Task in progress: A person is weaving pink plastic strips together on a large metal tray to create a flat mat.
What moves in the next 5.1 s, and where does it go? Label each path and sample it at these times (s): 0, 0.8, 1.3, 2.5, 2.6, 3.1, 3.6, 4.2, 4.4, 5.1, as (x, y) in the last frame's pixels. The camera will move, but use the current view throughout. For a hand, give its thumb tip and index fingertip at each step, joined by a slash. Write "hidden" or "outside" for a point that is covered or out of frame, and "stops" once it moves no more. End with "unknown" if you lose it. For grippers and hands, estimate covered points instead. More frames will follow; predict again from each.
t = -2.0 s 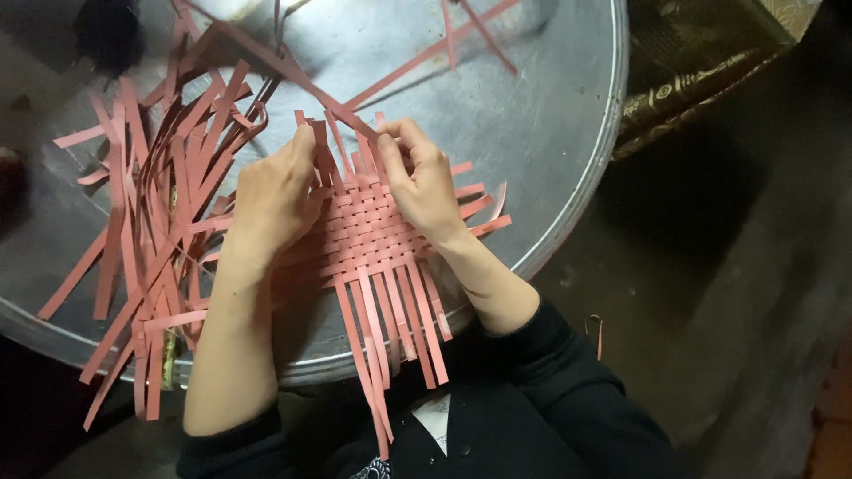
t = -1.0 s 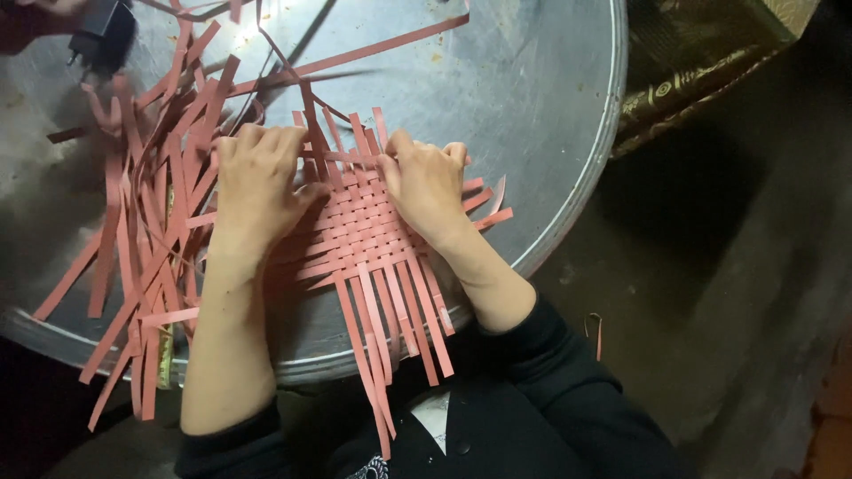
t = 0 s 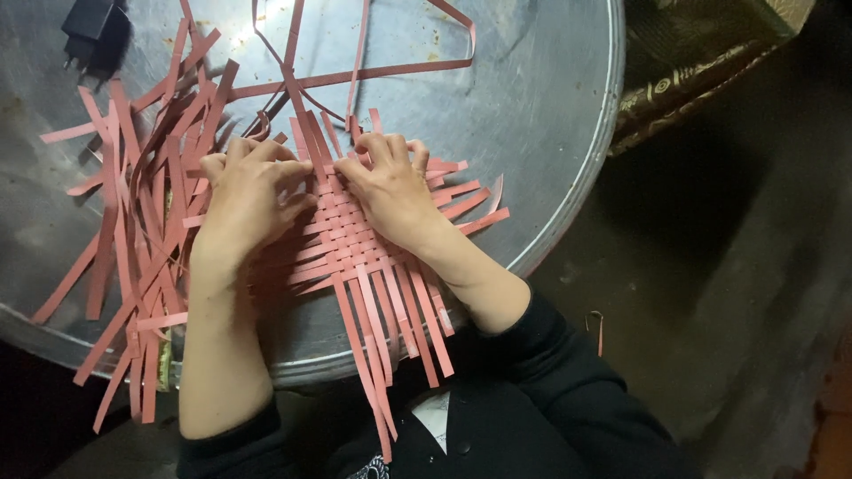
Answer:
pink plastic strip: (330, 170) (330, 187) (329, 189) (327, 193) (326, 192) (329, 191) (328, 176) stops
left hand: (307, 204)/(311, 179) (311, 203)/(312, 196) (320, 207)/(314, 198) (310, 206)/(316, 197) (315, 201)/(319, 195) (324, 206)/(318, 190) (338, 199)/(345, 178) (337, 169)/(308, 194) (338, 172)/(335, 179) (330, 172)/(333, 169)
right hand: (352, 185)/(346, 174) (363, 184)/(344, 174) (344, 201)/(344, 176) (341, 203)/(351, 181) (343, 201)/(351, 178) (342, 199)/(349, 188) (338, 193)/(345, 176) (389, 123)/(436, 84) (350, 154)/(343, 143) (339, 166)/(337, 150)

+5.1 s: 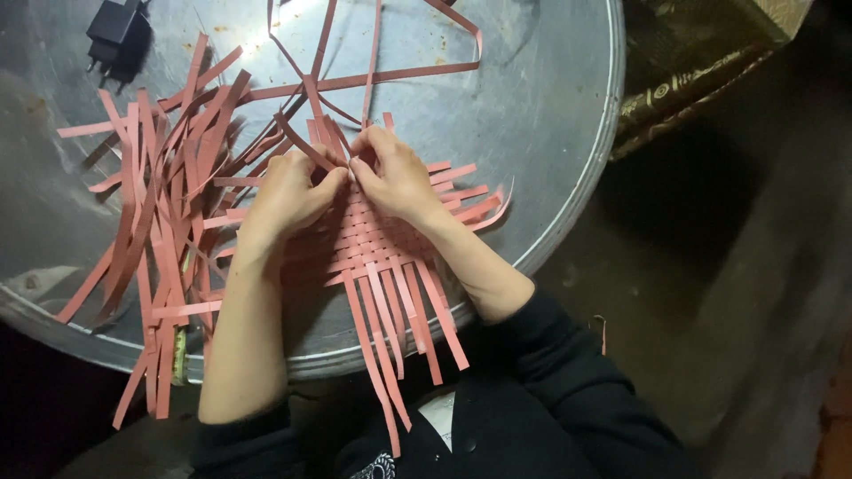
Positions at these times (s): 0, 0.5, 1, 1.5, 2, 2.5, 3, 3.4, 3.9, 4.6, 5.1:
left hand: (346, 171)/(348, 169) (341, 173)/(348, 174) (352, 184)/(357, 178) (355, 178)/(343, 176) (354, 183)/(352, 183) (358, 172)/(349, 171) (363, 177)/(363, 170) (375, 187)/(376, 182) (383, 180)/(366, 181) (366, 172)/(364, 167) (368, 182)/(365, 182)
right hand: (354, 166)/(351, 151) (360, 178)/(358, 172) (362, 191)/(372, 203) (369, 200)/(360, 205) (378, 167)/(373, 174) (376, 192)/(372, 175) (396, 181)/(399, 153) (397, 175)/(412, 155) (413, 157)/(419, 133) (380, 170)/(371, 153) (387, 181)/(386, 141)

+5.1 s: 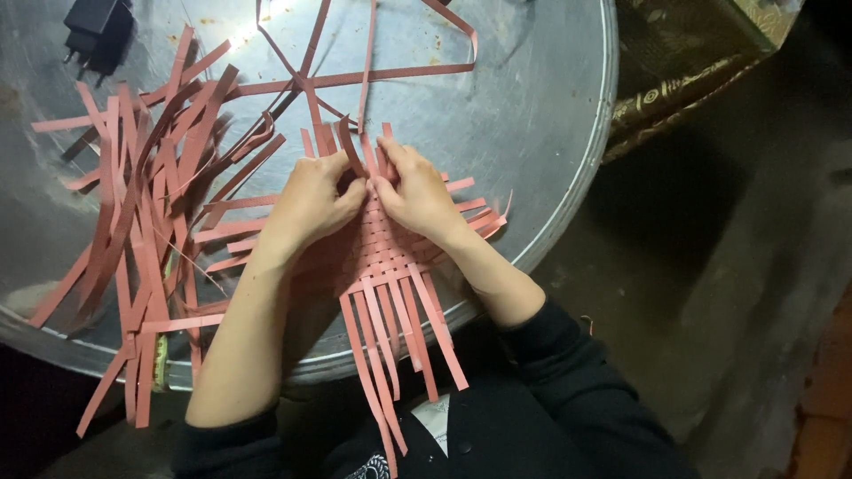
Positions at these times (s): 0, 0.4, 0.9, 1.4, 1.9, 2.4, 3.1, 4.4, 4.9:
left hand: (358, 183)/(356, 184) (364, 184)/(370, 184) (360, 181)/(372, 177) (359, 183)/(366, 178) (368, 191)/(366, 185) (372, 210)/(368, 190) (375, 206)/(375, 174) (384, 180)/(388, 175) (383, 179)/(385, 171)
right hand: (378, 183)/(377, 142) (379, 179)/(379, 152) (390, 187)/(370, 159) (387, 196)/(368, 189) (385, 204)/(372, 210) (394, 190)/(392, 187) (390, 190)/(392, 189) (405, 179)/(403, 150) (408, 187)/(392, 167)

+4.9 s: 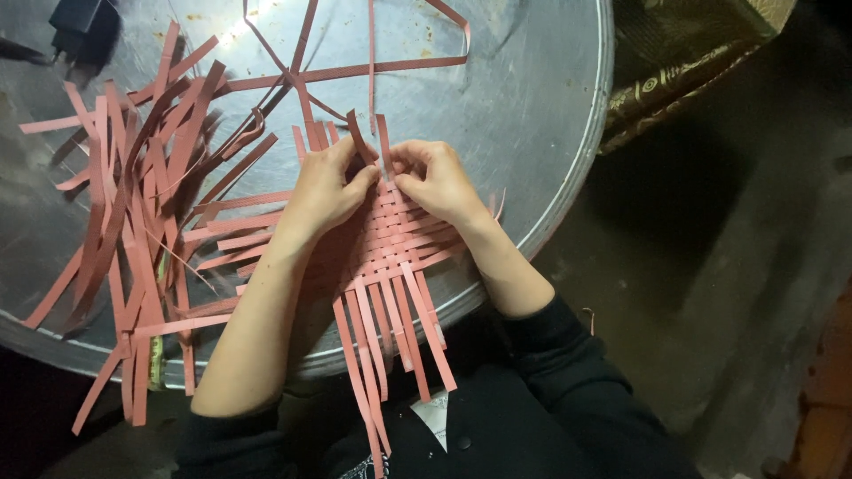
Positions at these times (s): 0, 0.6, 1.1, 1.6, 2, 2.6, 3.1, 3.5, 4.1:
left hand: (374, 172)/(376, 163) (378, 180)/(376, 164) (378, 192)/(375, 149) (380, 193)/(401, 162) (379, 192)/(392, 179) (384, 239)/(384, 182) (391, 266)/(378, 191) (389, 266)/(375, 189) (395, 266)/(379, 184)
right hand: (400, 179)/(383, 159) (399, 186)/(380, 190) (390, 175)/(396, 144) (416, 175)/(407, 164) (415, 177)/(401, 167) (433, 215)/(413, 200) (426, 210)/(415, 198) (431, 200)/(420, 199) (440, 255)/(425, 248)

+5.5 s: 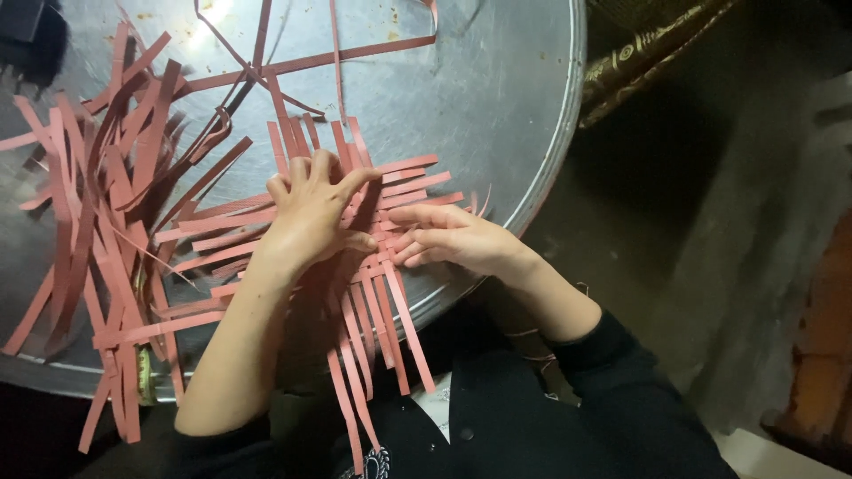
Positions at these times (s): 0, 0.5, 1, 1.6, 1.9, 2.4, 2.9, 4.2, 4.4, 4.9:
left hand: (373, 252)/(374, 178) (370, 253)/(369, 176) (372, 253)/(341, 190) (363, 249)/(341, 202) (355, 236)/(339, 207) (347, 220)/(341, 204) (365, 250)/(340, 189) (368, 249)/(332, 183) (369, 249)/(331, 185) (370, 247)/(345, 171)
right hand: (414, 235)/(386, 212) (410, 247)/(384, 213) (396, 247)/(380, 210) (377, 218)/(382, 205) (374, 221)/(369, 194) (375, 220)/(372, 193) (380, 219)/(360, 180) (379, 221)/(373, 171) (380, 220)/(371, 170) (380, 222)/(380, 170)

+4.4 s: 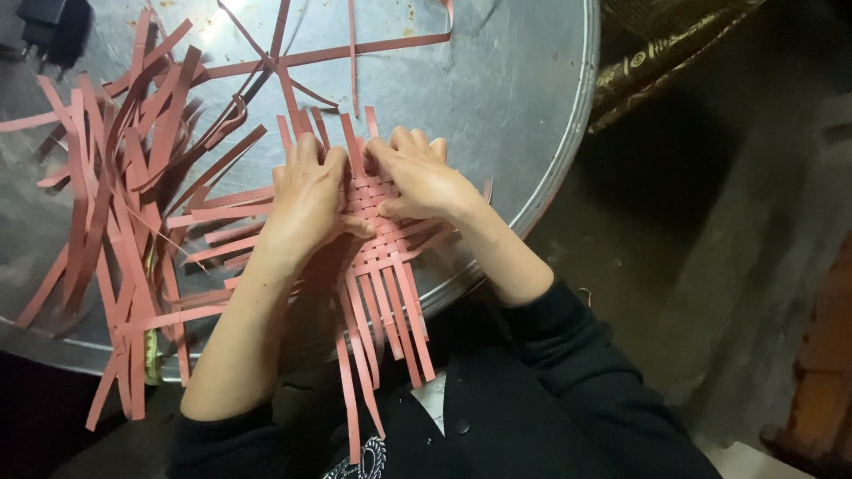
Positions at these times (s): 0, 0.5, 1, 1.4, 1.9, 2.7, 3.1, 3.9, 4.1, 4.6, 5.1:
left hand: (373, 244)/(338, 179) (375, 242)/(352, 166) (376, 243)/(380, 159) (374, 243)/(379, 160) (377, 241)/(382, 162) (379, 240)/(382, 164) (378, 238)/(384, 156) (341, 280)/(353, 199) (342, 280)/(354, 197) (342, 281)/(355, 200) (365, 286)/(352, 194)
right hand: (386, 215)/(378, 166) (385, 218)/(387, 165) (404, 171)/(405, 157) (409, 173)/(408, 164) (417, 204)/(401, 193) (429, 236)/(422, 232) (403, 250)/(396, 249) (388, 253)/(389, 253) (386, 254)/(387, 252) (387, 256)/(385, 247) (396, 258)/(393, 253)

